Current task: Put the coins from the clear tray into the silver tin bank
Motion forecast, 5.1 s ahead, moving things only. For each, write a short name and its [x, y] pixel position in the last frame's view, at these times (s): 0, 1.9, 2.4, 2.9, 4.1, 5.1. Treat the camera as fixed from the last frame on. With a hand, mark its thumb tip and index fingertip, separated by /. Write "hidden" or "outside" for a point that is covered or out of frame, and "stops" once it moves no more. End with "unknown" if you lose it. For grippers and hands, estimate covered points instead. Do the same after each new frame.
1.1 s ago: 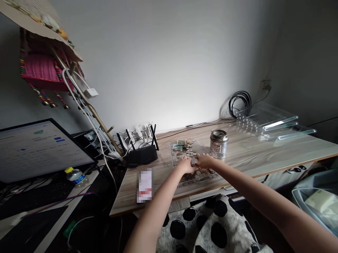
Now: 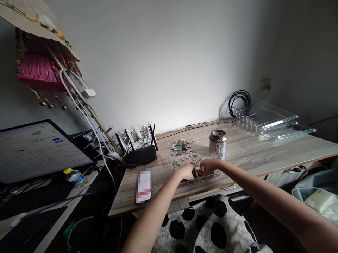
left hand: [194, 180]/[196, 178] [185, 161]/[184, 160] [186, 163]/[184, 160] [188, 162]/[186, 159] [186, 160]/[188, 160] [191, 159]/[192, 161]
right hand: [207, 176]/[205, 175] [223, 132]/[221, 133] [220, 132]/[220, 134] [190, 158]/[190, 158] [221, 133]/[218, 134] [195, 155]/[193, 154]

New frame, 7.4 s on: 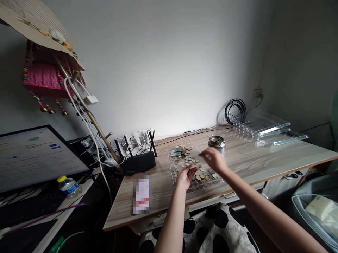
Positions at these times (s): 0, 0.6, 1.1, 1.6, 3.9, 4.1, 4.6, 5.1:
handful of coins: [189, 173] [188, 173] [186, 171] [186, 173] [186, 172] [186, 173] [183, 171] [180, 173]
left hand: [190, 167]/[192, 165] [188, 167]/[189, 164] [188, 171]/[187, 165] [184, 165]/[187, 165] [185, 166]/[188, 165] [186, 166]/[188, 165] [181, 166]/[182, 165] [177, 167]/[178, 167]
right hand: [203, 154]/[202, 153] [214, 143]/[214, 142] [217, 137]/[215, 137] [188, 174]/[188, 175] [208, 183]/[206, 182] [210, 183]/[208, 181] [184, 162]/[181, 160] [194, 184]/[192, 181]

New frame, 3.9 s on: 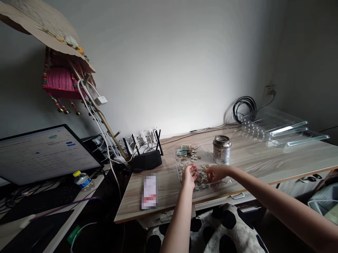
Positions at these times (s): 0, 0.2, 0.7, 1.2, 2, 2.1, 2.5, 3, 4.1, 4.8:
left hand: [191, 165]/[194, 164] [192, 166]/[194, 164] [187, 166]/[188, 164] [183, 166]/[184, 167] [186, 166]/[185, 167] [185, 167]/[185, 167] [187, 167]/[188, 165] [188, 166]/[188, 164] [189, 168]/[189, 164] [191, 166]/[192, 164]
right hand: [214, 183]/[212, 182] [217, 183]/[215, 181] [190, 161]/[187, 159] [200, 183]/[198, 180] [224, 181]/[216, 175] [225, 179]/[218, 177] [219, 179]/[218, 177] [189, 160]/[191, 162] [225, 138]/[222, 139] [196, 167]/[196, 169]

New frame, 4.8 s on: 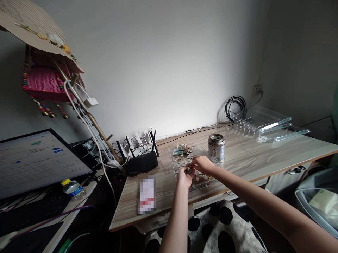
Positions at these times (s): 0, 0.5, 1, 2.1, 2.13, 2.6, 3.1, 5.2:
right hand: [193, 167]/[193, 168] [219, 136]/[218, 137] [194, 163]/[193, 162] [208, 140]/[206, 140] [204, 144]/[203, 144] [193, 166]/[192, 166] [216, 137]/[215, 136] [201, 155]/[199, 156]

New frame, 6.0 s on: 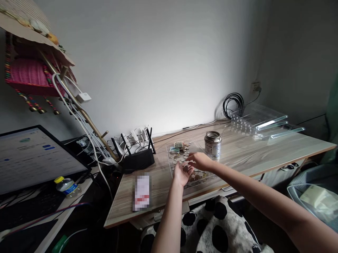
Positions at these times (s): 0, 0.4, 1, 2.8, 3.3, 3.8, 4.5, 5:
blue-green folded banknote: [174, 150] [174, 150] [174, 150] [174, 150] [191, 159] [186, 152] stops
olive folded banknote: [178, 145] [178, 145] [178, 145] [178, 145] [196, 154] [193, 148] stops
left hand: [180, 161]/[186, 162] [185, 164]/[187, 162] [178, 162]/[187, 159] [183, 152]/[181, 148] [186, 172]/[188, 164] [189, 168]/[188, 164] [191, 171]/[189, 165] [189, 158]/[188, 156]
right hand: [190, 162]/[186, 162] [200, 144]/[198, 144] [202, 143]/[201, 141] [182, 149]/[181, 146] [194, 170]/[188, 168] [190, 160]/[186, 155] [198, 172]/[194, 166] [195, 171]/[195, 168]

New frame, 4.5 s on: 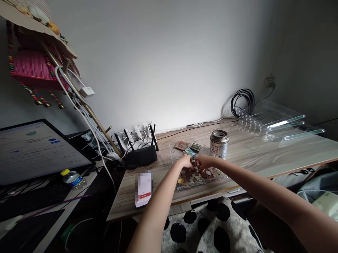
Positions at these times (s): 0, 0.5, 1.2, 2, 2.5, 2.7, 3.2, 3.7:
handful of coins: hidden [190, 160] [186, 169] [183, 170] [183, 170] [183, 169] [183, 170] [186, 168]
left hand: [195, 171]/[192, 164] [192, 157]/[192, 155] [185, 163]/[185, 161] [180, 164]/[181, 162] [181, 164]/[181, 162] [181, 164]/[181, 162] [181, 164]/[181, 162] [183, 163]/[184, 161]

